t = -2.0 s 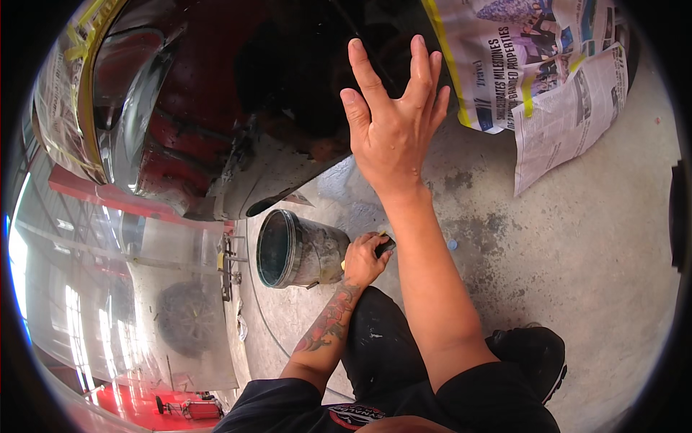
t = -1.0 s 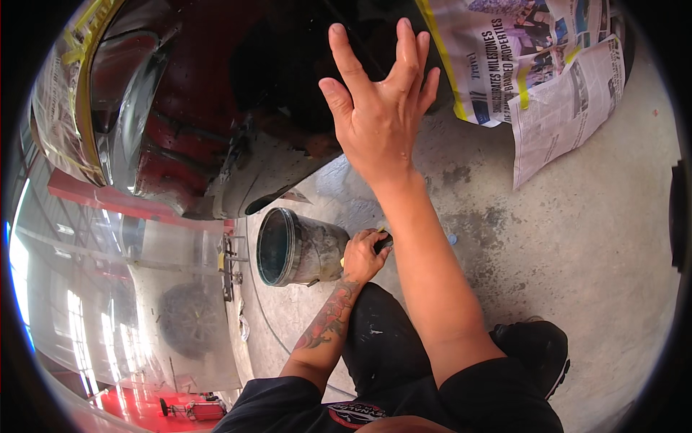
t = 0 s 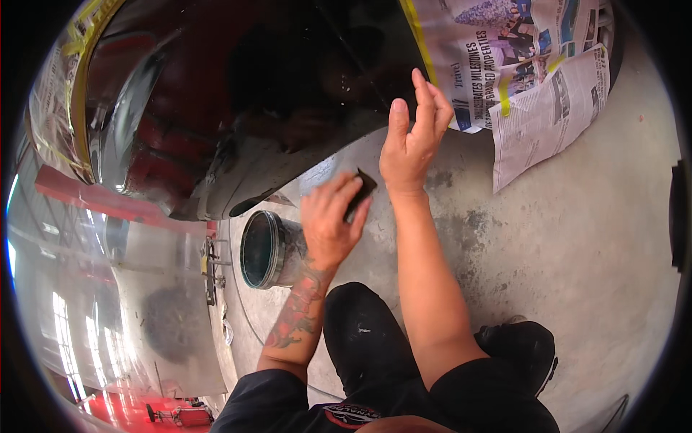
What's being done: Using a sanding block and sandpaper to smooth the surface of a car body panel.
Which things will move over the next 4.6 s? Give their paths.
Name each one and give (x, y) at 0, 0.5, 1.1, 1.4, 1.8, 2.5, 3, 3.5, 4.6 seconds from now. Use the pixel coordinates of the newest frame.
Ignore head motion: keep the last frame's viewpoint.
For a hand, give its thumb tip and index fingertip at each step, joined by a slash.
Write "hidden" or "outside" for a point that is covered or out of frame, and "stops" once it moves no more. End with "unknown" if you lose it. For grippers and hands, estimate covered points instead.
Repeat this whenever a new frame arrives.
sanding block wrapped in grey sandpaper: (355, 195) (312, 83) (312, 75) (313, 75) (321, 85) (305, 71) (320, 83) (303, 69) (326, 124)
left hand: (364, 198)/(357, 178) (337, 84)/(341, 62) (332, 78)/(340, 58) (332, 79)/(341, 58) (334, 83)/(343, 63) (325, 72)/(334, 51) (333, 81)/(343, 59) (324, 73)/(332, 51) (337, 128)/(347, 108)
right hand: (392, 98)/(411, 70) (383, 86)/(418, 58) stops

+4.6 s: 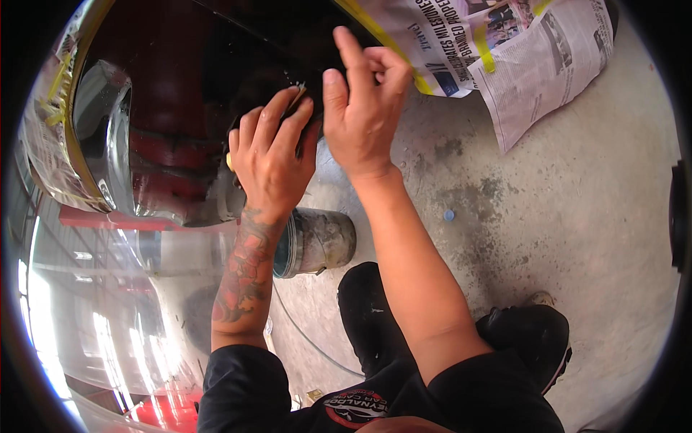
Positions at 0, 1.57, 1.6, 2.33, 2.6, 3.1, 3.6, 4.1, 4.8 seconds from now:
sanding block wrapped in grey sandpaper: (292, 119) (256, 161) (255, 161) (245, 155) (227, 141) (197, 108) (192, 59) (201, 55) (224, 69)
left hand: (306, 120)/(307, 100) (270, 163)/(261, 140) (270, 163)/(261, 140) (261, 156)/(251, 132) (240, 144)/(227, 118) (215, 104)/(197, 74) (213, 53)/(198, 25) (218, 48)/(210, 22) (253, 66)/(246, 47)
right hand: (322, 73)/(335, 34) (270, 77)/(250, 43) (265, 75)/(244, 41) (224, 61)/(203, 7) (240, 64)/(217, 22) (270, 83)/(245, 40) (297, 101)/(282, 58) (293, 103)/(280, 60) (333, 69)/(325, 52)

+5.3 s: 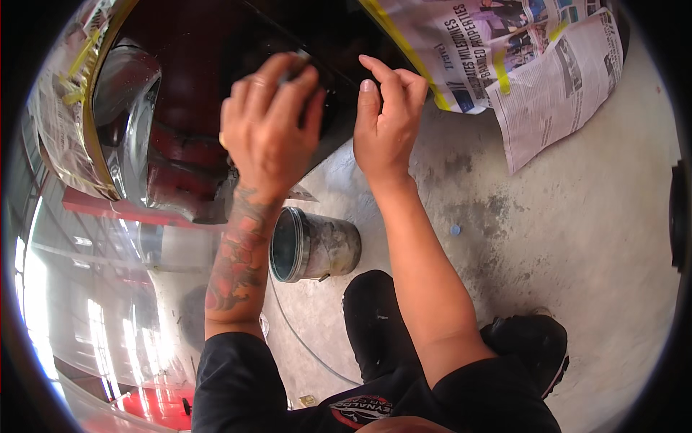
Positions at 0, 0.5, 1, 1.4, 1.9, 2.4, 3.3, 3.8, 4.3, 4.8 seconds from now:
sanding block wrapped in grey sandpaper: (290, 89) (296, 254) (259, 266) (251, 269) (290, 270) (324, 255) (357, 260) (386, 245) (407, 251) (413, 250)
left hand: (317, 99)/(322, 76) (308, 257)/(300, 242) (234, 261)/(234, 239) (231, 259)/(232, 235) (324, 256)/(314, 238) (324, 256)/(324, 253) (322, 263)/(323, 254) (319, 259)/(320, 252) stops
right hand: (359, 83)/(358, 59) (320, 80)/(315, 53) (261, 228)/(260, 240) (256, 248)/(248, 255) (278, 262)/(292, 246) (330, 267)/(321, 251) (357, 268)/(356, 251) (384, 254)/(384, 234) (404, 261)/(409, 243) (409, 259)/(414, 240)

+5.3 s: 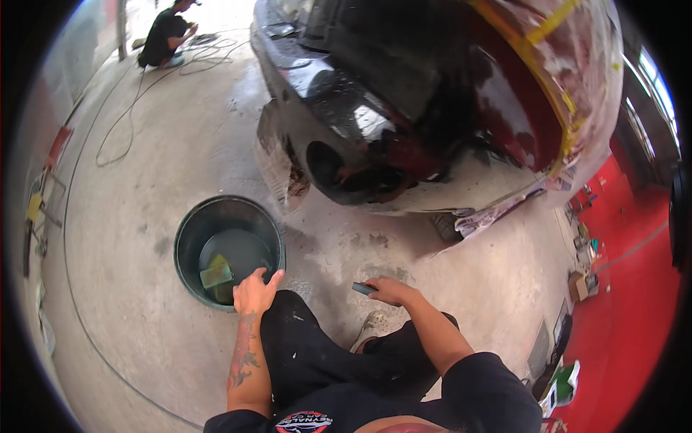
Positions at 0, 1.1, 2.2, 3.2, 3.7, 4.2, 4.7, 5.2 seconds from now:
sanding block wrapped in grey sandpaper: (368, 289) (340, 268) (336, 263) (355, 270) (364, 273) stops
left hand: (280, 270)/(262, 269) (266, 264)/(253, 268) (260, 261)/(239, 264) (406, 301)/(429, 272) (512, 192)/(543, 178) (451, 215)/(478, 201) (454, 242)/(450, 239) (505, 192)/(530, 179)
right hand: (368, 295)/(363, 282) (352, 276)/(343, 269) (353, 274)/(341, 262) (345, 281)/(340, 272) (346, 270)/(340, 259) (347, 260)/(342, 254) stops

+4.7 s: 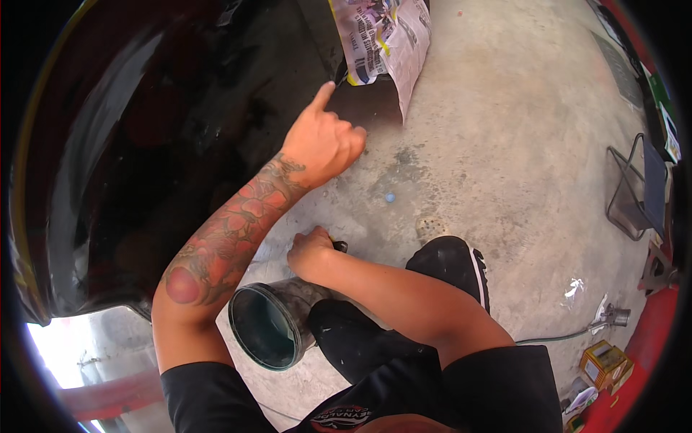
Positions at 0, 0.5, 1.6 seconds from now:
left hand: (342, 137)/(338, 138) (287, 22)/outside (309, 101)/(310, 53)

